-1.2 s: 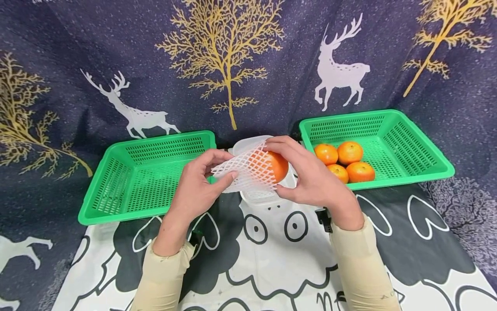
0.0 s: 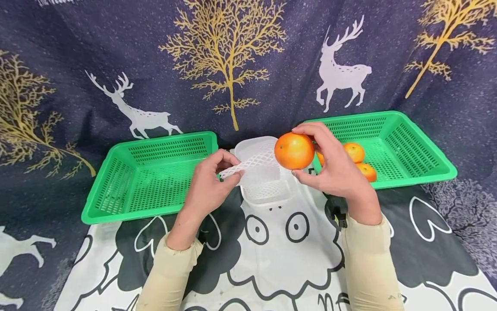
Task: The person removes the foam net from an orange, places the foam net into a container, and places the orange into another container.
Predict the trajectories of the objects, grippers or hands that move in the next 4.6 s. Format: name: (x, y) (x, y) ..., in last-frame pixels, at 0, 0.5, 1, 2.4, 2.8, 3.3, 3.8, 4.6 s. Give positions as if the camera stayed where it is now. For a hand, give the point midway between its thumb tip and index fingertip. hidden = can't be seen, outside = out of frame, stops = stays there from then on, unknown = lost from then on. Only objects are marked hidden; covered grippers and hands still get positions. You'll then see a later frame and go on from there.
orange: (294, 150) (303, 147) (323, 147) (376, 149) (384, 155) (387, 162) (385, 166) (384, 166)
white foam net: (250, 163) (244, 162) (245, 158) (262, 150) (263, 144) (262, 145) (264, 152) (265, 153)
left hand: (239, 169) (238, 166) (242, 160) (251, 154) (251, 149) (251, 150) (254, 156) (259, 158)
right hand: (293, 154) (302, 148) (320, 148) (374, 149) (381, 154) (388, 159) (386, 164) (385, 165)

